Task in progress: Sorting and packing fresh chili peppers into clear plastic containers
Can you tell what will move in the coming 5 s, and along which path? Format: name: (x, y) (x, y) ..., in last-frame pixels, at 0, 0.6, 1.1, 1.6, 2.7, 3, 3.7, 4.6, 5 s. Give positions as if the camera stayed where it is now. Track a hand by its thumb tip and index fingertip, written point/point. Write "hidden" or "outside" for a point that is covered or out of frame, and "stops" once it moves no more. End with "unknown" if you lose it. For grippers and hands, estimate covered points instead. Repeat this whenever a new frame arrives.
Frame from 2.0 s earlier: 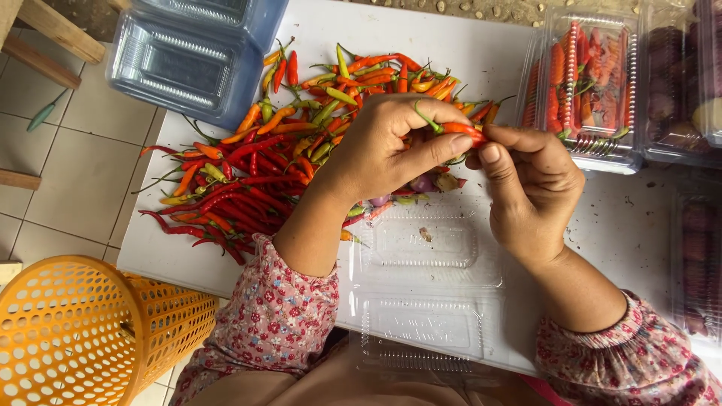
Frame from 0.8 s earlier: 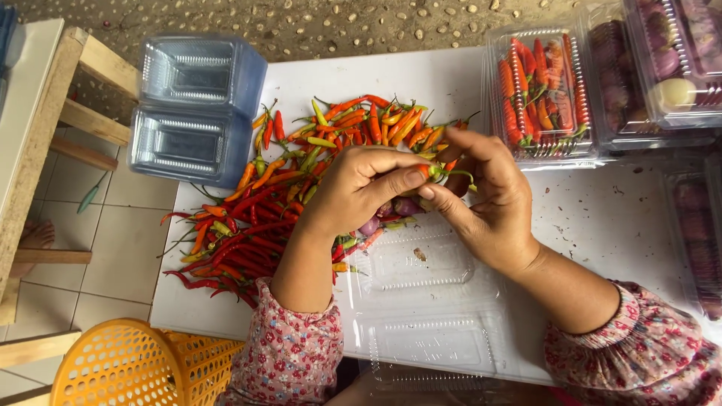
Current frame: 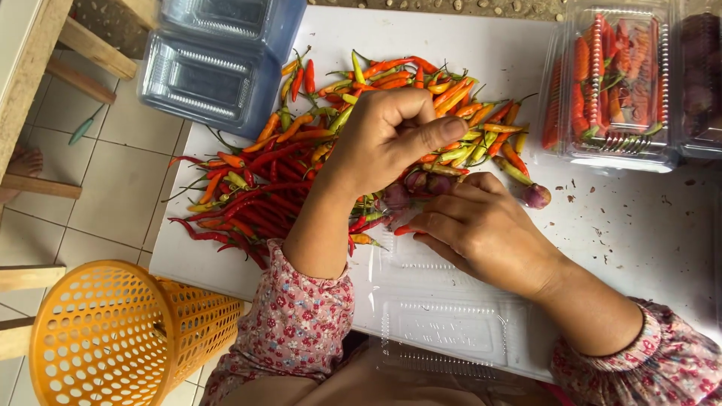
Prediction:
slim orange-red chili: hidden hidden hidden hidden (441, 170) (456, 176) (462, 185) (398, 234) (401, 240)
left hand: (463, 125)/(429, 147) (409, 152)/(413, 154) (366, 139)/(360, 140) (367, 125)/(368, 133) (451, 186)/(445, 173) (453, 178)/(459, 172) (463, 191)/(458, 187) (426, 105)/(394, 130) (391, 78)/(380, 95)
right hand: (415, 229)/(422, 225) (414, 227)/(419, 219) (425, 208)/(432, 201) (428, 206)/(434, 197) (461, 179)/(469, 174) (460, 179)/(466, 170) (455, 184)/(464, 175) (416, 237)/(413, 223) (419, 229)/(433, 233)

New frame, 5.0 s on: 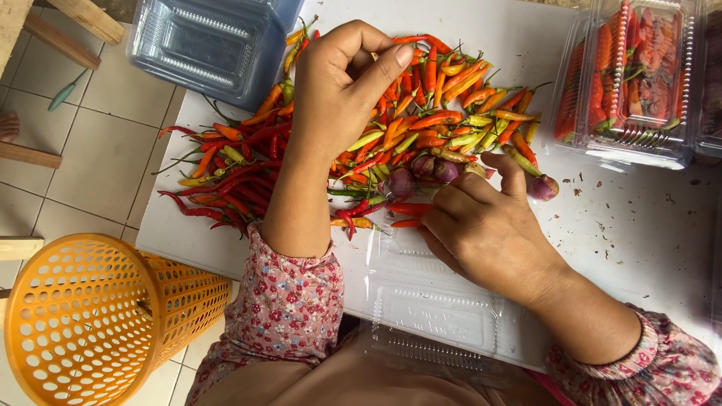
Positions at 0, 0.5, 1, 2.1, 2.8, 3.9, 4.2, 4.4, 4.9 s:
short red chili: hidden hidden (444, 176) (442, 189) (406, 234) (406, 240) stops
yellow-green chili: hidden hidden hidden hidden hidden (463, 167) (465, 172) (433, 193) (406, 253)
left hand: (407, 50)/(393, 68) (388, 135)/(369, 127) (447, 168)/(427, 165) (455, 149)/(425, 154) (381, 83)/(378, 86) (469, 177)/(458, 165) (460, 182)/(451, 171) (452, 124)/(422, 132) (392, 89)/(384, 97)
right hand: (423, 214)/(437, 219) (421, 215)/(435, 199) (434, 194)/(452, 159) (462, 204)/(467, 194) (413, 239)/(420, 224) (464, 176)/(466, 157) (460, 181)/(460, 156) (441, 206)/(436, 181) (413, 259)/(404, 244)

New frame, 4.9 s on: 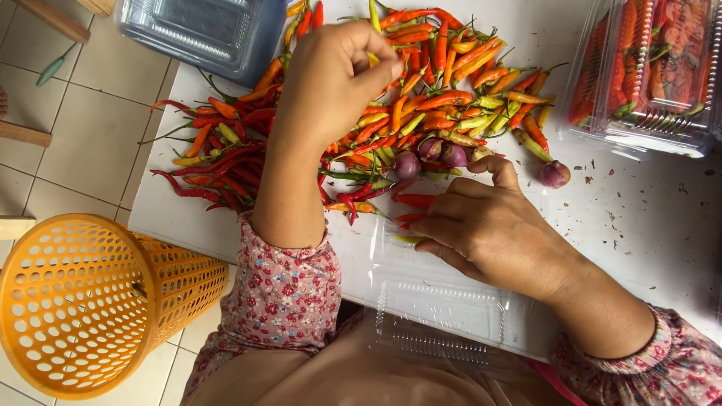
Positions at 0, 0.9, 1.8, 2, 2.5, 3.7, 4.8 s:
small orange chili: hidden (442, 115) (452, 168) (417, 214) (408, 243) (415, 243) (415, 243)
wrinkled orange chili: hidden hidden hidden hidden hidden (450, 158) (464, 150)
left hand: (399, 64)/(391, 73) (449, 128)/(457, 113) (450, 168)/(438, 161) (449, 101)/(404, 112) (395, 113)/(382, 109) (457, 174)/(450, 158) (462, 159)/(439, 165)
right hand: (416, 245)/(407, 229) (455, 173)/(473, 139) (456, 178)/(458, 176) (430, 232)/(440, 242) (415, 256)/(424, 251) (455, 172)/(463, 157) (470, 161)/(468, 134)

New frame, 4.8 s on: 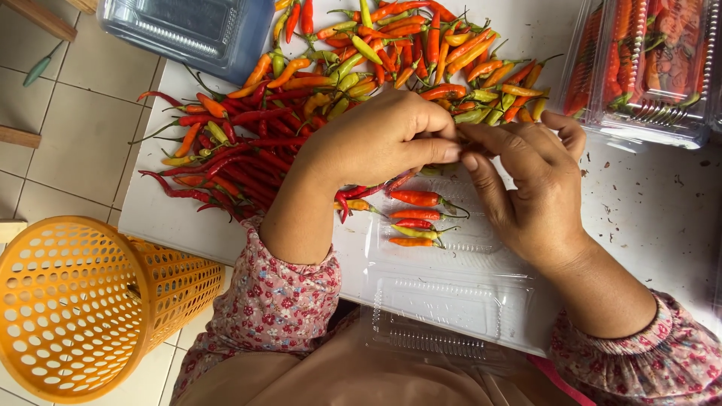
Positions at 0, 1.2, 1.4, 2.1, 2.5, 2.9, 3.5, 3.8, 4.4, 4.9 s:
wrinkled orange chili: (463, 144) (417, 206) stops
glossy red chili: hidden hidden hidden (388, 124) (461, 124) (453, 140) (471, 143) (472, 154) (471, 156) (466, 160)
left hand: (460, 154)/(437, 161) (428, 104)/(414, 112) (386, 104)/(379, 101) (372, 134)/(373, 135) (460, 147)/(460, 133) (461, 158)/(462, 144) (464, 162)/(452, 155) (462, 163)/(450, 154) (459, 163)/(450, 152) (458, 150)/(429, 154)
right hand: (469, 155)/(466, 128) (414, 210)/(401, 180) (416, 220)/(415, 191) (432, 190)/(437, 181) (447, 173)/(472, 139) (466, 152)/(471, 145) (463, 154)/(466, 148) (461, 157)/(465, 151) (463, 157)/(465, 153) (458, 161)/(464, 153)

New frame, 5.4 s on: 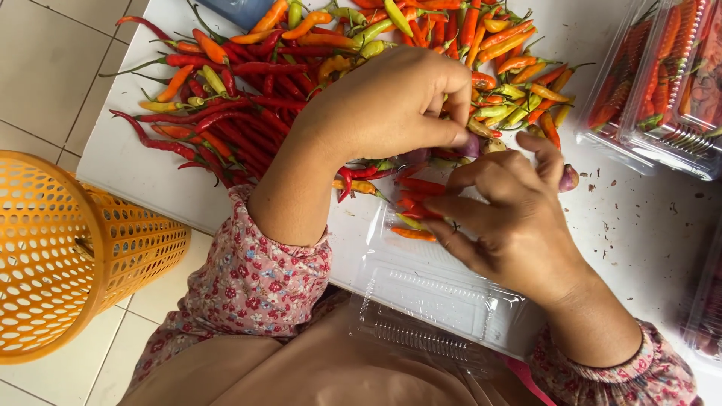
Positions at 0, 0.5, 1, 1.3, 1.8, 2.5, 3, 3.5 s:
glossy red chili: (420, 210) (411, 227) stops
yellow-orange chili: hidden hidden hidden hidden hidden (499, 111) (480, 144) (488, 148)
left hand: (463, 142)/(451, 129) (419, 140)/(431, 147) (452, 35)/(411, 58) (440, 21)/(417, 30) (373, 89)/(394, 78) (483, 126)/(506, 109) (479, 156)/(479, 141) (484, 167)/(480, 146)
right hand: (426, 218)/(422, 198) (413, 238)/(416, 218) (460, 179)/(483, 184) (481, 159)/(481, 165) (467, 166)/(477, 160) (467, 165)/(503, 131) (499, 147)/(505, 145) (494, 152)/(500, 146)

